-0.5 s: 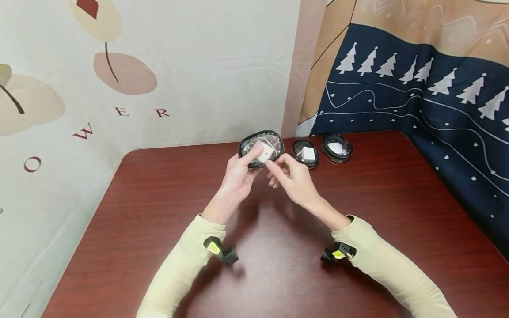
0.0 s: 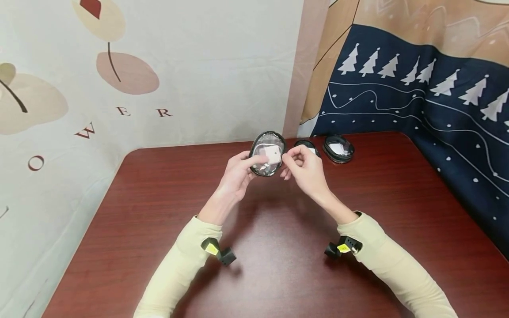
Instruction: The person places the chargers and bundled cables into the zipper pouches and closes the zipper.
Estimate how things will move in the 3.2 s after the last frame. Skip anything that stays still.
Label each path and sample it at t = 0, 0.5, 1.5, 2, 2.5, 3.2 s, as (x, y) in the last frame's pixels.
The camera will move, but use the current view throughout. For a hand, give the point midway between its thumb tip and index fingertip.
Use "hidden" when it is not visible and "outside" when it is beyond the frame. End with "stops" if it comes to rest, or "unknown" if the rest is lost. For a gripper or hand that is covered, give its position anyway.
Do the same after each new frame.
black oval zipper pouch with clear window: (267, 154) (275, 154) (274, 144) (273, 149) (274, 154) (274, 158)
left hand: (258, 156) (262, 155) (258, 142) (260, 150) (260, 156) (260, 160)
right hand: (277, 157) (283, 151) (281, 139) (278, 143) (280, 147) (278, 151)

